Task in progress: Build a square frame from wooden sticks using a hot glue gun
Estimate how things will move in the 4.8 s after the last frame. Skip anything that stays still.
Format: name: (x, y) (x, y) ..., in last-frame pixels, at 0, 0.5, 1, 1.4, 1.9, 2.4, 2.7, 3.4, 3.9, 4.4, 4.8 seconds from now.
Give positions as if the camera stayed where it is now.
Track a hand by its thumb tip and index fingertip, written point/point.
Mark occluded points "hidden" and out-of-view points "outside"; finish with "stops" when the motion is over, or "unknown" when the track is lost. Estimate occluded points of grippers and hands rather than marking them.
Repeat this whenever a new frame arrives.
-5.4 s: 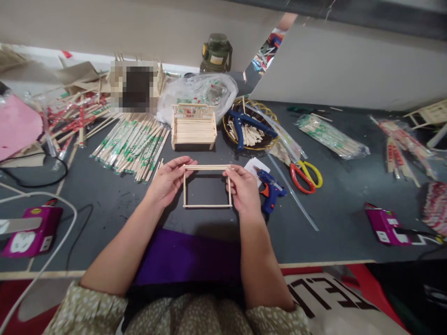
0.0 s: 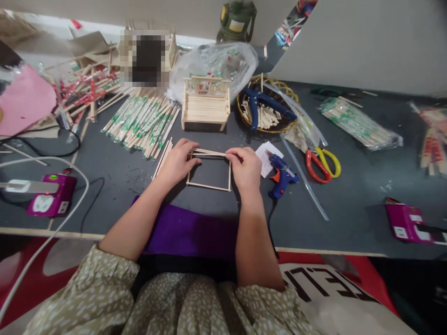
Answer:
left hand: (198, 161)/(200, 147) (201, 154)/(204, 155) (198, 153)/(199, 158) (196, 154)/(198, 159) (196, 154)/(197, 158) (184, 155)/(183, 155) (186, 156)/(185, 158) (188, 154)/(187, 157) (187, 154)/(188, 158) (187, 154)/(187, 158) (207, 154)/(208, 156)
right hand: (230, 155)/(224, 156) (233, 157)/(228, 159) (236, 160)/(234, 156) (235, 160)/(232, 156) (231, 159)/(228, 159) (235, 161)/(234, 158) (233, 160)/(230, 159) stops

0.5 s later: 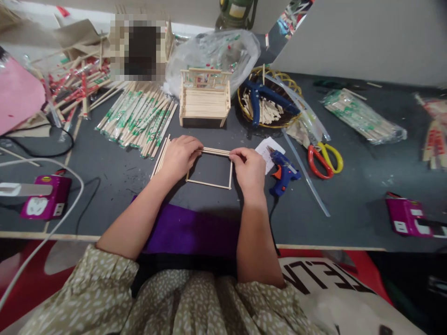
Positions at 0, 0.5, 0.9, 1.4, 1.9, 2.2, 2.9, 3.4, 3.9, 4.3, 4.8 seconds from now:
left hand: (200, 152)/(203, 152) (197, 151)/(198, 156) (195, 152)/(196, 157) (195, 152)/(196, 156) (182, 153)/(181, 153) (184, 154)/(184, 156) (186, 152)/(186, 155) (186, 152)/(186, 155) (186, 152)/(185, 156) (206, 152)/(207, 154) (207, 150)/(205, 156)

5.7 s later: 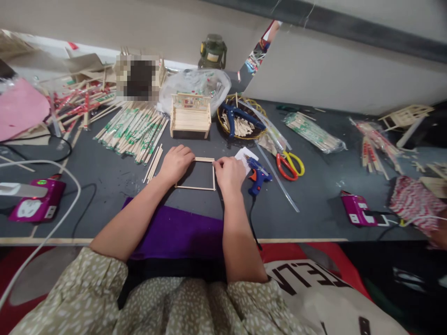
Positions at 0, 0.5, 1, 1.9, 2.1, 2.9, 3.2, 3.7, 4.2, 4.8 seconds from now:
blue hot glue gun with orange trigger: (258, 173) (259, 173) (261, 173) (274, 159) (256, 161) (241, 167) stops
right hand: (216, 162)/(217, 165) (259, 156)/(249, 167) (259, 179)/(259, 187) (256, 171)/(257, 169) (246, 168)/(243, 170) (236, 174)/(236, 180) stops

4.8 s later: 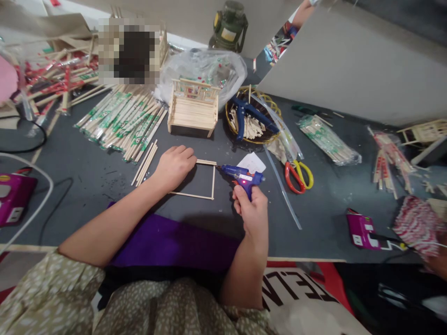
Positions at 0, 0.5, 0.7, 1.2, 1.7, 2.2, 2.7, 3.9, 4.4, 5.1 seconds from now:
rectangular wooden stick frame: (193, 178) (193, 178) (193, 178) (193, 178) (193, 178) (193, 178) (193, 178) (195, 172) (198, 172) (195, 163)
thin wooden stick: (198, 162) (198, 162) (198, 162) (198, 162) (198, 162) (198, 162) (198, 162) (188, 155) (185, 179) (195, 179)
blue hot glue gun with orange trigger: (243, 176) (243, 176) (243, 176) (243, 176) (243, 176) (243, 176) (243, 176) (242, 172) (250, 158) (252, 169)
left hand: (191, 159)/(188, 166) (192, 160)/(188, 165) (192, 159)/(188, 166) (192, 160)/(188, 165) (192, 160)/(188, 166) (191, 160)/(189, 167) (193, 160)/(190, 167) (181, 162)/(181, 162) (179, 178)/(183, 179) (192, 178)/(189, 177)
right hand: (236, 184)/(237, 189) (236, 185)/(237, 189) (236, 185)/(237, 190) (235, 184)/(237, 189) (235, 185)/(237, 188) (235, 184)/(236, 187) (235, 185)/(236, 190) (233, 175)/(230, 171) (237, 160)/(237, 158) (239, 176)/(235, 173)

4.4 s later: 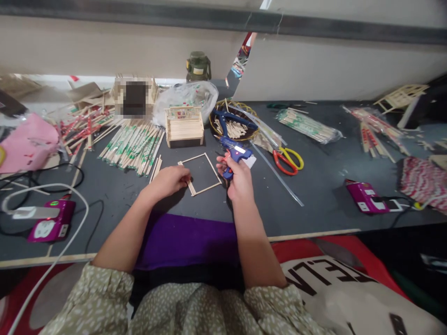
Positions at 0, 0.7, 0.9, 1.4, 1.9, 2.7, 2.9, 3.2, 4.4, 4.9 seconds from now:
rectangular wooden stick frame: (199, 174) (195, 167) stops
thin wooden stick: (189, 181) (198, 180) (200, 180) stops
blue hot glue gun with orange trigger: (236, 153) (239, 160) (238, 178) (237, 184) stops
left hand: (185, 182)/(188, 183) (196, 181)/(193, 180) (198, 180)/(196, 179) stops
right hand: (225, 156)/(227, 156) (229, 167)/(228, 167) (233, 183)/(231, 188) (235, 190)/(232, 196) stops

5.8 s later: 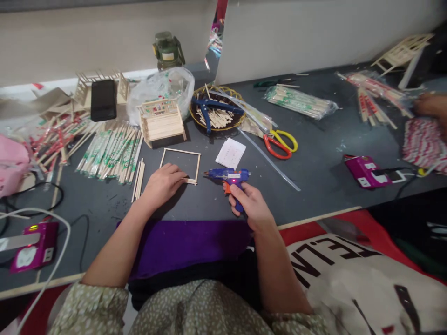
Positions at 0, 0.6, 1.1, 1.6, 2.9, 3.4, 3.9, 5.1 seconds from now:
rectangular wooden stick frame: (180, 166) (180, 167) (179, 169) (179, 180) (178, 175) (176, 176) (177, 176) (175, 181)
thin wooden stick: (189, 180) (190, 181) (177, 179) (164, 181) (174, 163) (172, 162) (172, 162) (177, 165)
blue hot glue gun with orange trigger: (231, 177) (247, 157) (245, 163) stops
left hand: (186, 180)/(186, 179) (184, 180)/(185, 181) (143, 156)/(150, 153) (139, 156)/(145, 151) (146, 171)/(150, 153) (147, 171)/(152, 152) (147, 171)/(151, 153) (171, 169)/(176, 164)
right hand: (229, 184)/(227, 190) (242, 164)/(244, 165) (184, 157)/(182, 157) (193, 174)/(198, 153) (196, 172)/(196, 158) (196, 171)/(193, 159) (196, 171)/(193, 160) (196, 169)/(188, 164)

